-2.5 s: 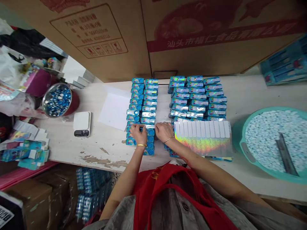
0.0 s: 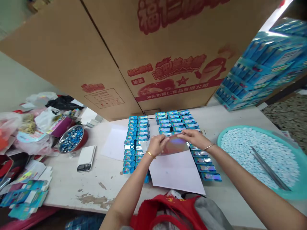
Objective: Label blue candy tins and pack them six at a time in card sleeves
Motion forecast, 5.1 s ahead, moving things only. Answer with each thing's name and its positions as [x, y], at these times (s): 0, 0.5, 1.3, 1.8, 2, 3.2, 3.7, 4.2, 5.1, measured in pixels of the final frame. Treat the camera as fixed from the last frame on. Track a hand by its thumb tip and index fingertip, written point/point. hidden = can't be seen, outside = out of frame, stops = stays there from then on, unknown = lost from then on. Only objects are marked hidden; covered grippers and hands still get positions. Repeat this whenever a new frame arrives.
holographic label sheet with white backing: [173, 164] [172, 149] [173, 144] [173, 145] [176, 139] [173, 140] stops
holographic label strip: hidden hidden [188, 107] [181, 115] [145, 128] [133, 148] [133, 158] [146, 165] [143, 164]
holographic label strip: hidden hidden hidden [184, 126] [162, 142] [145, 160] stops
left hand: [169, 139]/[168, 144] [180, 126]/[182, 125] [180, 122]/[186, 113] [182, 127]/[180, 114] [157, 140]/[146, 130] [142, 158]/[134, 150] [138, 158]/[136, 159] [142, 165]/[141, 167] [142, 161]/[134, 155]
right hand: [176, 136]/[182, 141] [182, 124]/[182, 129] [186, 122]/[186, 125] [191, 123]/[191, 125] [182, 134]/[182, 131] [150, 160]/[149, 162] [149, 159]/[150, 159] [150, 164]/[150, 170] [144, 168]/[144, 170]

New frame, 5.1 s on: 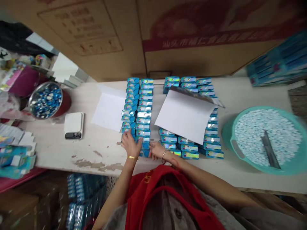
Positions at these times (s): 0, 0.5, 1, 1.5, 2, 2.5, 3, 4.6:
holographic label sheet with white backing: [186, 115] [182, 113] [186, 123] [183, 122] [185, 125] [184, 126] [186, 120] [186, 123]
holographic label strip: hidden hidden hidden [206, 98] [208, 82] [204, 79] [186, 90] [132, 150]
holographic label strip: hidden hidden hidden hidden hidden hidden [192, 117] [146, 149]
left hand: [141, 136]/[131, 129] [199, 89]/[201, 81] [195, 94]/[195, 91] [203, 104]/[204, 103] [194, 99]/[207, 86] [194, 98]/[204, 83] [186, 117]/[173, 98] [142, 152]/[137, 148]
right hand: [145, 143]/[144, 144] [206, 102]/[205, 102] [212, 90]/[211, 99] [212, 89]/[213, 98] [214, 90]/[212, 97] [214, 92]/[211, 98] [218, 100]/[226, 94] [152, 148]/[151, 152]

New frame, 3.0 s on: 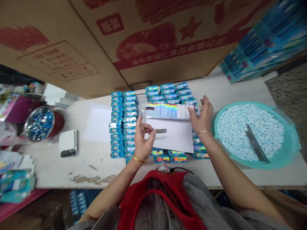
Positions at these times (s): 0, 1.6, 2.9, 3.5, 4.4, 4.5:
holographic label strip: [149, 109] [114, 170] [133, 170] [134, 169] [136, 167] [136, 167]
holographic label strip: [161, 131] [135, 160] stops
left hand: [156, 131]/[142, 116] [127, 166]/[123, 163] [131, 167]/[131, 169] [133, 167]/[126, 165] [131, 168]/[119, 161] [131, 170]/[117, 161]
right hand: [187, 109]/[196, 101] [139, 160]/[141, 163] [141, 167]/[145, 171] [142, 167]/[143, 166] unknown

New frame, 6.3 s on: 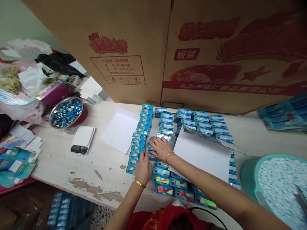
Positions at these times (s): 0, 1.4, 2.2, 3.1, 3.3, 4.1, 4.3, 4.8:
holographic label sheet with white backing: [202, 155] [202, 155] [185, 166] [185, 162] [184, 163] [188, 166] [185, 162] [185, 162]
row of blue candy tins: [163, 146] [165, 143] [164, 136] stops
holographic label strip: hidden hidden hidden [183, 114] [182, 120] [161, 110] [151, 108] [133, 96]
holographic label strip: hidden hidden hidden hidden hidden [176, 129] [167, 125] [150, 111]
left hand: [147, 162]/[149, 149] [164, 131]/[164, 131] [183, 133]/[183, 131] [182, 131]/[184, 120] [178, 132]/[184, 121] [174, 124]/[159, 114] [163, 120]/[150, 113] [145, 107]/[133, 100]
right hand: [150, 151]/[150, 140] [189, 108]/[189, 103] [195, 130]/[192, 133] [189, 127]/[188, 130] [188, 127]/[188, 130] [188, 130]/[185, 127] [173, 126]/[172, 131] [156, 110]/[156, 115]

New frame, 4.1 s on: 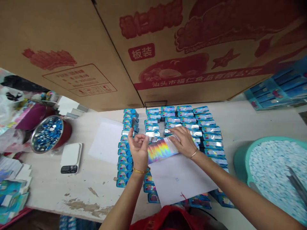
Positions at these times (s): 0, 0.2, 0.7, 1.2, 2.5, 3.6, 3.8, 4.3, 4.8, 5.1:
holographic label sheet with white backing: [178, 169] [176, 165] [176, 165] [176, 165] [176, 165] [176, 165] [176, 165] [178, 169] [186, 169] [186, 162]
holographic label strip: [133, 123] [122, 122] [107, 109] [113, 108] [123, 110] [130, 113] stops
holographic label strip: [153, 139] [145, 136] [128, 120] [130, 118] stops
left hand: [149, 137]/[133, 127] [137, 134]/[124, 127] [123, 118]/[109, 113] [125, 118]/[113, 111] [122, 108]/[122, 110] [128, 113]/[117, 109] [129, 112]/[123, 106] [156, 144]/[157, 144] [164, 142]/[167, 139] [164, 148]/[163, 140]
right hand: [168, 136]/[167, 132] [150, 137]/[152, 140] [135, 119]/[136, 124] [136, 119]/[136, 122] [133, 106]/[135, 110] [136, 116]/[135, 116] [136, 115]/[135, 116] [164, 141]/[164, 143] [167, 134]/[169, 139] [172, 131]/[173, 135]

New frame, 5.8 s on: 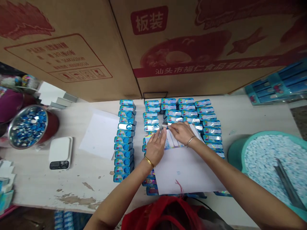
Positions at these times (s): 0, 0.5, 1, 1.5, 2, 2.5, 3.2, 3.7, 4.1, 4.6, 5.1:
holographic label sheet with white backing: [185, 161] [181, 159] [174, 157] [174, 157] [174, 157] [174, 157] [174, 157] [173, 151] [178, 157] [187, 155] [187, 156]
holographic label strip: [164, 127] [138, 120] [111, 107] [113, 101] [107, 103] [127, 122] stops
holographic label strip: hidden [154, 137] [130, 123] [127, 116] [126, 117] [126, 115] stops
holographic label strip: hidden hidden hidden hidden hidden hidden hidden hidden hidden [164, 135] [167, 128]
left hand: [161, 141]/[167, 129] [150, 137]/[135, 122] [124, 122]/[112, 111] [123, 116]/[112, 104] [122, 115]/[111, 106] [122, 122]/[121, 123] [125, 122]/[115, 117] [157, 131]/[156, 125] [156, 131]/[160, 128] [162, 139]/[161, 131] [163, 140]/[169, 129]
right hand: [170, 127]/[171, 133] [169, 127]/[167, 127] [136, 121]/[139, 127] [133, 117]/[135, 120] [135, 120]/[134, 123] [132, 121]/[136, 127] [134, 123]/[136, 125] [159, 119]/[157, 116] [162, 127]/[164, 132] [171, 124]/[171, 128] [172, 123]/[171, 126]

